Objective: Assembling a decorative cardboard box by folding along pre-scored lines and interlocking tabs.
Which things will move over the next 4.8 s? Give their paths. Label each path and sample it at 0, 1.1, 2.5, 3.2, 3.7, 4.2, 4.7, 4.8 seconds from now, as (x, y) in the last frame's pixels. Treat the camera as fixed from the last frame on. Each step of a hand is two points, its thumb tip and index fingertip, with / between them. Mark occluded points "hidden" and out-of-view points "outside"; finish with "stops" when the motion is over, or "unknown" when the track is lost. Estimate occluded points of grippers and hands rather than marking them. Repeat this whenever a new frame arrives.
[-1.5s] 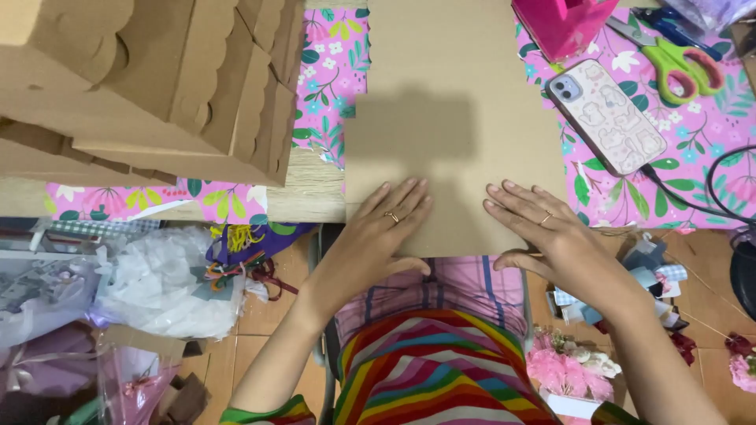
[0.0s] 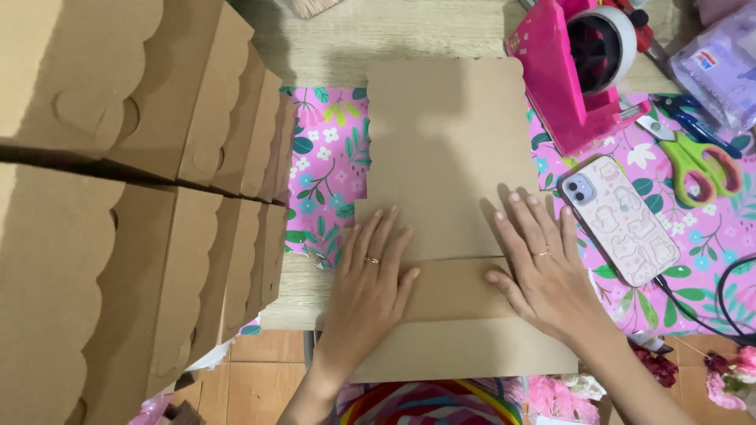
flat brown cardboard box blank with scalloped edges: (455, 248) (452, 249) (450, 279) (449, 237) (451, 231) (451, 240) (468, 315) (468, 315)
left hand: (417, 267)/(410, 229) (272, 299)/(289, 229) (309, 286)/(358, 227) (388, 257)/(350, 248) (366, 247)/(352, 237) (363, 254)/(338, 211) (332, 360)/(369, 377) (329, 353)/(370, 366)
right hand: (489, 274)/(497, 215) (335, 289)/(334, 230) (545, 231)/(550, 231) (458, 182)/(468, 126) (408, 257)/(404, 202) (343, 265)/(337, 209) (728, 214)/(681, 187) (597, 233)/(572, 209)

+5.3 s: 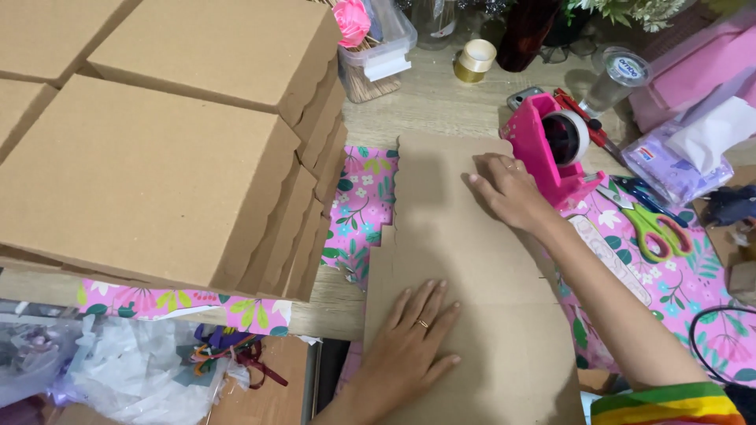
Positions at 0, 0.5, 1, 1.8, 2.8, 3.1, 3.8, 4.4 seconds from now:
flat brown cardboard box blank with scalloped edges: (475, 301) (472, 301) (471, 300) (470, 322) (466, 320) (467, 310) (471, 328) (476, 312)
left hand: (459, 357)/(458, 306) (463, 347)/(460, 296) (463, 345)/(460, 295) (409, 423)/(448, 421) (444, 293)/(438, 249) (404, 260)/(405, 223) (389, 267)/(394, 230) (393, 238)/(396, 204)
right hand: (470, 175)/(477, 162) (455, 184)/(472, 173) (450, 175)/(476, 169) (516, 321)/(470, 278) (473, 304)/(496, 244) (427, 308)/(446, 241) (449, 383)/(431, 281) (495, 236)/(471, 221)

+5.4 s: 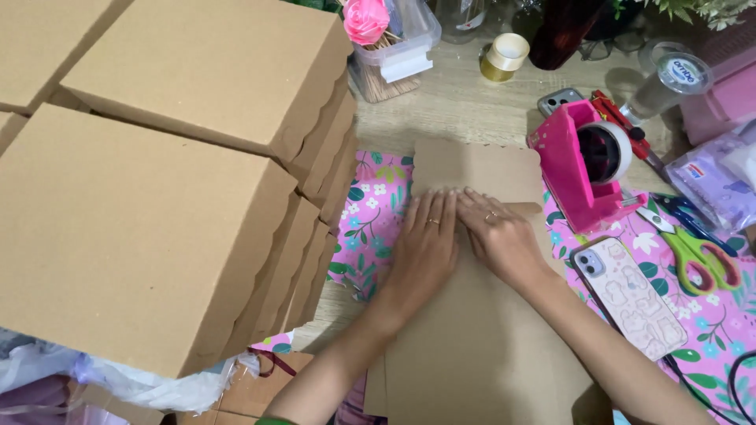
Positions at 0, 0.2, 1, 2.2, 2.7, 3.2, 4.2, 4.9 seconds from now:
flat brown cardboard box blank with scalloped edges: (475, 325) (474, 320) (488, 337) (489, 351) (542, 323) (523, 333) (486, 290) (484, 290)
left hand: (453, 238)/(452, 195) (458, 245)/(450, 206) (444, 251)/(439, 215) (465, 225)/(456, 224) (433, 179)/(426, 186) (478, 231)/(473, 176) (512, 339)/(515, 293) (518, 331)/(525, 293)
right hand: (468, 217)/(453, 203) (467, 242)/(450, 207) (526, 235)/(519, 209) (530, 234)/(536, 222) (601, 281)/(597, 252) (600, 348)/(584, 314) (559, 357)/(572, 306) (497, 376)/(525, 326)

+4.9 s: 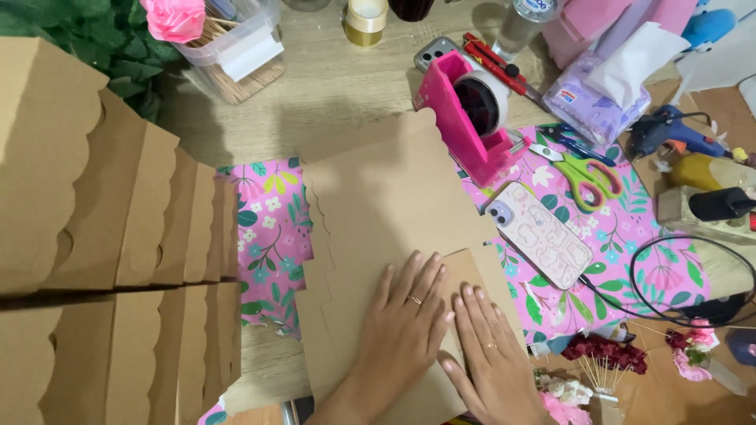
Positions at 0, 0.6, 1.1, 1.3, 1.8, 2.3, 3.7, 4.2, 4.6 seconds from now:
flat brown cardboard box blank with scalloped edges: (408, 277) (407, 272) (412, 309) (415, 309) (417, 310) (422, 312) (418, 341) (423, 336) (422, 346)
left hand: (449, 311)/(446, 269) (433, 319)/(446, 268) (448, 360)/(453, 306) (451, 367)/(454, 305) (445, 343)/(452, 300) (431, 264)/(421, 225) (439, 306)/(437, 255) (447, 242)/(440, 205) (453, 268)/(442, 228)
right hand: (443, 357)/(456, 301) (451, 297)/(452, 249) (511, 256)/(510, 232) (491, 271)/(510, 260) (454, 290)/(455, 246) (443, 295)/(447, 245) (443, 277)/(453, 233) (460, 253)/(455, 215) (462, 216)/(467, 187)

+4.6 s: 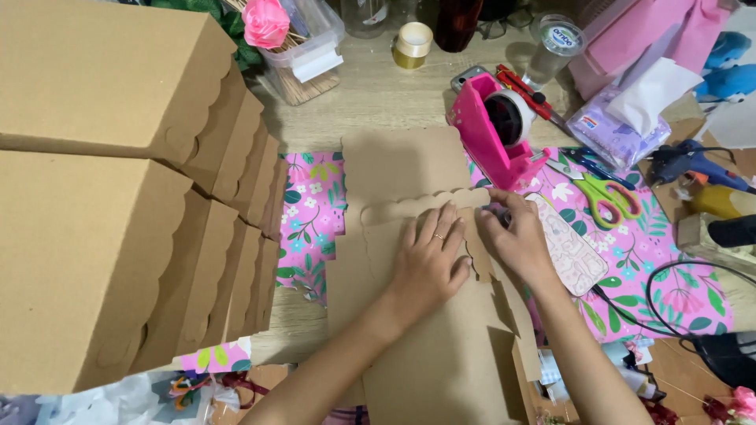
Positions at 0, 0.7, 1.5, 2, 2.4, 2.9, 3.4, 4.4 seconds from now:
flat brown cardboard box blank with scalloped edges: (435, 331) (431, 308) (450, 324) (501, 264) (481, 280) (484, 272) (482, 271) (476, 265)
left hand: (470, 258)/(463, 221) (419, 223)/(417, 191) (373, 240)/(360, 202) (351, 257)/(335, 213) (346, 326)/(377, 304) (374, 331)/(370, 297) (373, 330)/(371, 293) (366, 294)/(365, 294)
right hand: (483, 215)/(489, 192) (437, 223)/(454, 194) (496, 220)/(485, 197) (428, 182)/(414, 168) (403, 237)/(385, 214) (438, 339)/(407, 277) (423, 344)/(401, 284) (404, 331)/(405, 297)

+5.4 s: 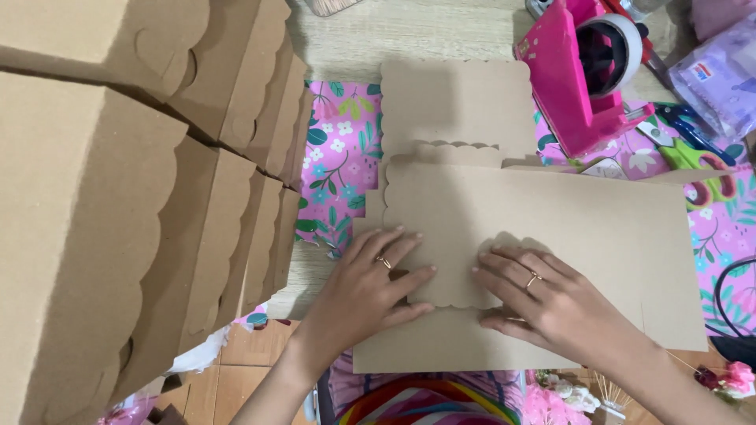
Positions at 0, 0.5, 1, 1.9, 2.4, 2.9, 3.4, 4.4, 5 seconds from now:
flat brown cardboard box blank with scalloped edges: (537, 254) (537, 250) (534, 249) (536, 247) (548, 249) (547, 242) (543, 242) (507, 230) (501, 228)
left hand: (437, 302)/(430, 272) (434, 275)/(419, 272) (421, 254)/(436, 234) (431, 263)/(440, 238) (491, 268)/(510, 255) (483, 264)/(506, 246) (530, 276)/(505, 225) (482, 260)/(539, 243) (509, 262)/(535, 235)
right hand: (480, 318)/(476, 272) (487, 291)/(496, 283) (476, 280)/(485, 235) (444, 290)/(439, 221) (550, 333)/(547, 269) (561, 293)/(548, 283) (535, 262)/(549, 235) (554, 326)/(563, 291) (528, 328)/(544, 285)

